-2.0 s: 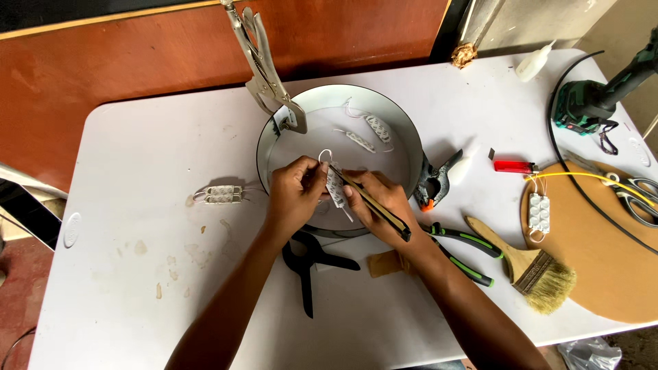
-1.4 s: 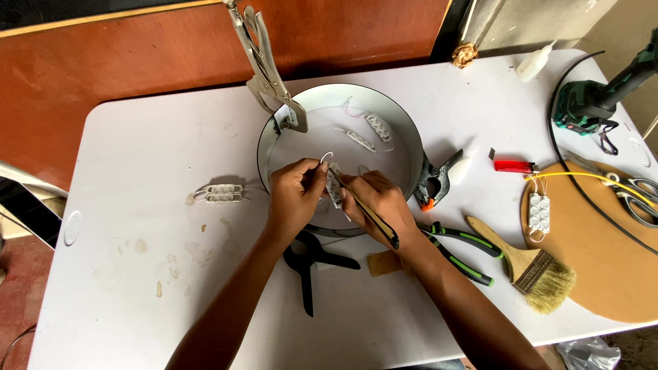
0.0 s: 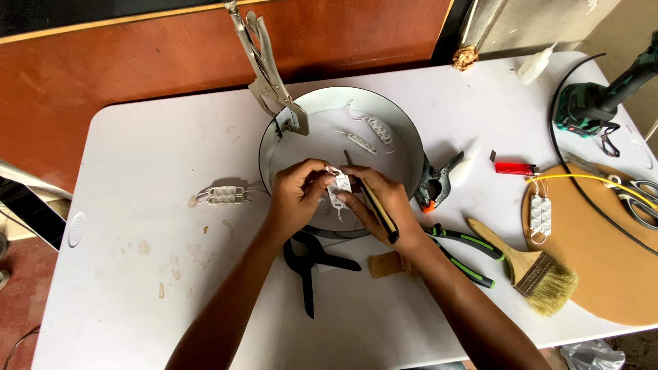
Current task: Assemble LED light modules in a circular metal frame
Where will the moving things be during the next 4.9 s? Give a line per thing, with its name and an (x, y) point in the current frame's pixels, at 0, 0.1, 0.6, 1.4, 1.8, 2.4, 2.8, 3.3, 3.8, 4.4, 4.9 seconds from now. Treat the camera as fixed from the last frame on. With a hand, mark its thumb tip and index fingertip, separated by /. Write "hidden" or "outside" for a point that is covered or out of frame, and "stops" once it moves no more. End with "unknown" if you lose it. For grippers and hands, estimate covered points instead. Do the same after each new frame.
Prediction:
yellow and black utility knife: (374, 203) (377, 203) (396, 189) (431, 174) (451, 172) (437, 176) (466, 169) (472, 188) stops
white LED module string: (340, 185) (341, 186) (349, 176) (365, 167) (379, 169) (362, 156) (351, 171) (344, 198) (352, 177) (372, 174) (385, 164)
white LED module string: (332, 182) (332, 182) (316, 181) (321, 180) (311, 177) (303, 172) (318, 182) (327, 190) (298, 162) (319, 186) (320, 191)
left hand: (332, 173)/(333, 172) (333, 172)/(335, 172) (327, 169)/(332, 168) (329, 183)/(321, 172) (332, 178)/(330, 171) (331, 174)/(312, 175) (336, 192)/(327, 181) (340, 209)/(336, 191) (306, 161)/(316, 152) (343, 188)/(342, 173) (341, 188)/(342, 185)
right hand: (342, 193)/(343, 167) (346, 193)/(343, 170) (369, 172)/(366, 154) (392, 174)/(401, 144) (429, 154)/(430, 151) (403, 161)/(410, 147) (481, 176)/(467, 156) (347, 206)/(344, 187) (374, 176)/(370, 167) (395, 158)/(384, 152) (412, 149)/(400, 144)

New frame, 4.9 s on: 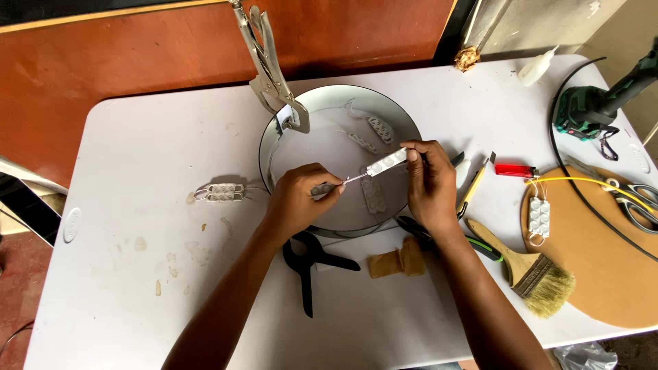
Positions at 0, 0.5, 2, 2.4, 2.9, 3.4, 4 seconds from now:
white LED module string: (387, 162) (369, 172) (384, 180) stops
left hand: (341, 186)/(343, 183) (343, 180)/(335, 189) (349, 191)/(343, 198) (348, 196)/(342, 194) (345, 191)/(346, 188) (338, 182)/(338, 184) (342, 188)/(343, 182)
right hand: (414, 148)/(402, 142) (391, 162)/(382, 153) (351, 200)/(346, 194) (355, 188)/(355, 184) (353, 189)/(354, 187) (352, 189)/(354, 187) (349, 191)/(349, 194)

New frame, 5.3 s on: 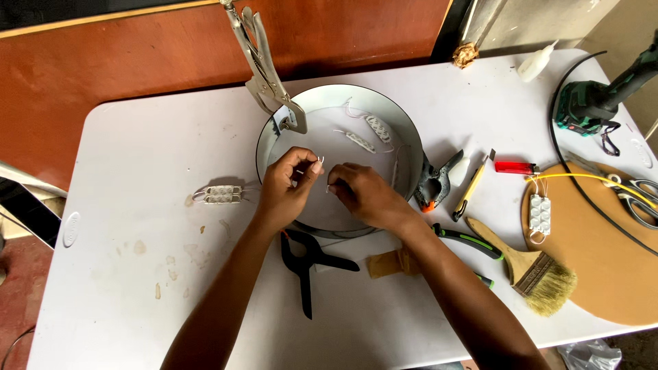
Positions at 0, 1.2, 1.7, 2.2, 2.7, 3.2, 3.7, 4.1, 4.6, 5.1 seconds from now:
white LED module string: (300, 175) (313, 179) (314, 180) (315, 181) (314, 181) (314, 184) (315, 184) (316, 183) (309, 180) (310, 179)
left hand: (318, 164)/(317, 164) (333, 177)/(329, 173) (332, 177)/(330, 170) (332, 182)/(331, 173) (329, 178)/(328, 168) (332, 184)/(324, 177) (329, 180)/(329, 171) (330, 178)/(329, 177) (323, 171)/(325, 174) (323, 171)/(325, 176)
right hand: (332, 186)/(328, 186) (340, 181)/(336, 181) (338, 176)/(334, 175) (341, 176)/(336, 172) (341, 175)/(337, 173) (339, 188)/(341, 184) (345, 180)/(345, 177) (348, 177)/(347, 176) (360, 160)/(359, 156) (349, 160)/(344, 164)

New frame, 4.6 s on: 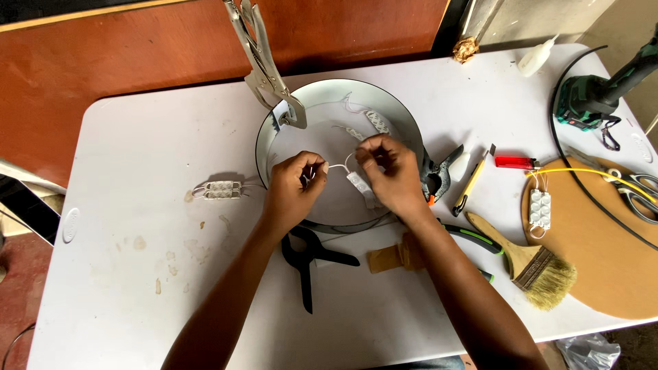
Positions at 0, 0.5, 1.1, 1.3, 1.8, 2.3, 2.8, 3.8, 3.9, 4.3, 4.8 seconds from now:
red lighter: (516, 162) (516, 162) (516, 162) (516, 162) (516, 162) (516, 162) (510, 161) (378, 158) (367, 167) (364, 171) (361, 168)
white LED module string: (361, 183) (360, 179) (365, 168) (365, 168) (360, 179) (368, 177) (367, 186) stops
white LED module string: (308, 176) (309, 175) (310, 169) (311, 176) (317, 181) (325, 176) (308, 167) (329, 166) (333, 167) stops
left hand: (322, 166)/(325, 170) (323, 167)/(325, 172) (324, 169)/(317, 154) (324, 164)/(321, 162) (336, 176)/(337, 176) (335, 171)/(336, 178) (319, 159)/(318, 171) (329, 167)/(344, 154) (335, 169)/(342, 159) (337, 173)/(340, 165) (337, 174)/(340, 165)
right hand: (359, 156)/(358, 152) (348, 156)/(343, 160) (349, 162)/(348, 158) (350, 164)/(347, 160) (333, 174)/(333, 169) (344, 162)/(345, 160) (497, 156)/(509, 155) (375, 166)/(371, 175) (355, 167)/(361, 177) (356, 167)/(363, 183) (357, 175)/(359, 175)

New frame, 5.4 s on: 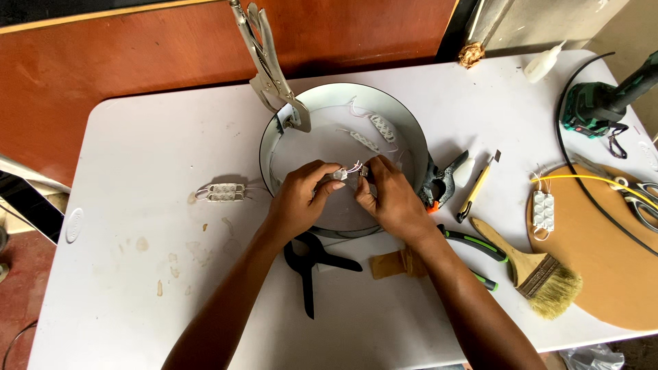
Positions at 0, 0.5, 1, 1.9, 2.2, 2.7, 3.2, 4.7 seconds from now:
red lighter: (365, 173) (363, 174) (369, 171) (383, 182) (419, 158) (405, 164) (385, 184) (378, 173)
white LED module string: (338, 175) (338, 174) (336, 172) (348, 181) (340, 178) (343, 177) (349, 182) (347, 170)
left hand: (339, 177)/(344, 170) (334, 176)/(347, 170) (340, 176)/(344, 165) (346, 185)/(353, 180) (341, 179)/(346, 173) (342, 181)/(349, 173) (351, 185)/(357, 178) (339, 172)/(323, 150)
right hand: (360, 179)/(365, 179) (358, 181)/(362, 180) (362, 175)/(364, 173) (366, 179)/(369, 180) (403, 159)/(404, 162) (375, 170)/(383, 162) (366, 182)/(373, 183) (357, 185)/(360, 176)

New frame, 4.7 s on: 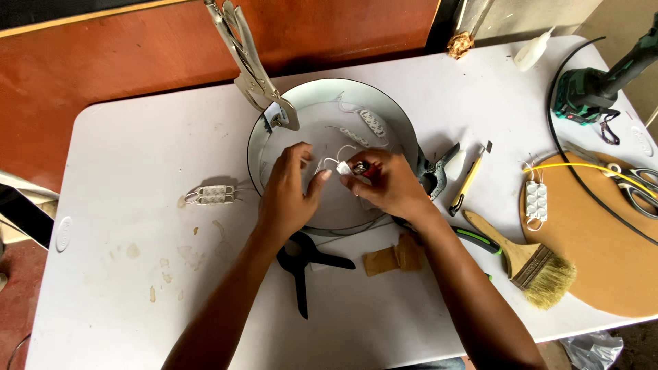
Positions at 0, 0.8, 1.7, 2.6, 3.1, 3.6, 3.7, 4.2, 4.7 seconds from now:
red lighter: (364, 170) (385, 151) (376, 173) (364, 182) (369, 184) (365, 186) (363, 188) (369, 182) (368, 186)
white LED module string: (335, 168) (294, 160) (324, 189) (325, 182) (323, 175) (323, 176) (320, 176) (323, 179) (321, 182)
left hand: (326, 170)/(310, 148) (261, 154)/(271, 152) (330, 187)/(331, 186) (336, 182)/(338, 191) (326, 172)/(325, 187) (323, 176)/(320, 191) (325, 177)/(322, 190) (329, 180)/(333, 188) (333, 182)/(338, 185)
right hand: (345, 182)/(348, 173) (376, 155)/(365, 142) (349, 162)/(349, 164) (343, 175)/(344, 176) (342, 181)/(341, 178) (339, 182)/(339, 177) (340, 189)/(337, 167) (346, 176)/(343, 178) (344, 179)/(341, 181)

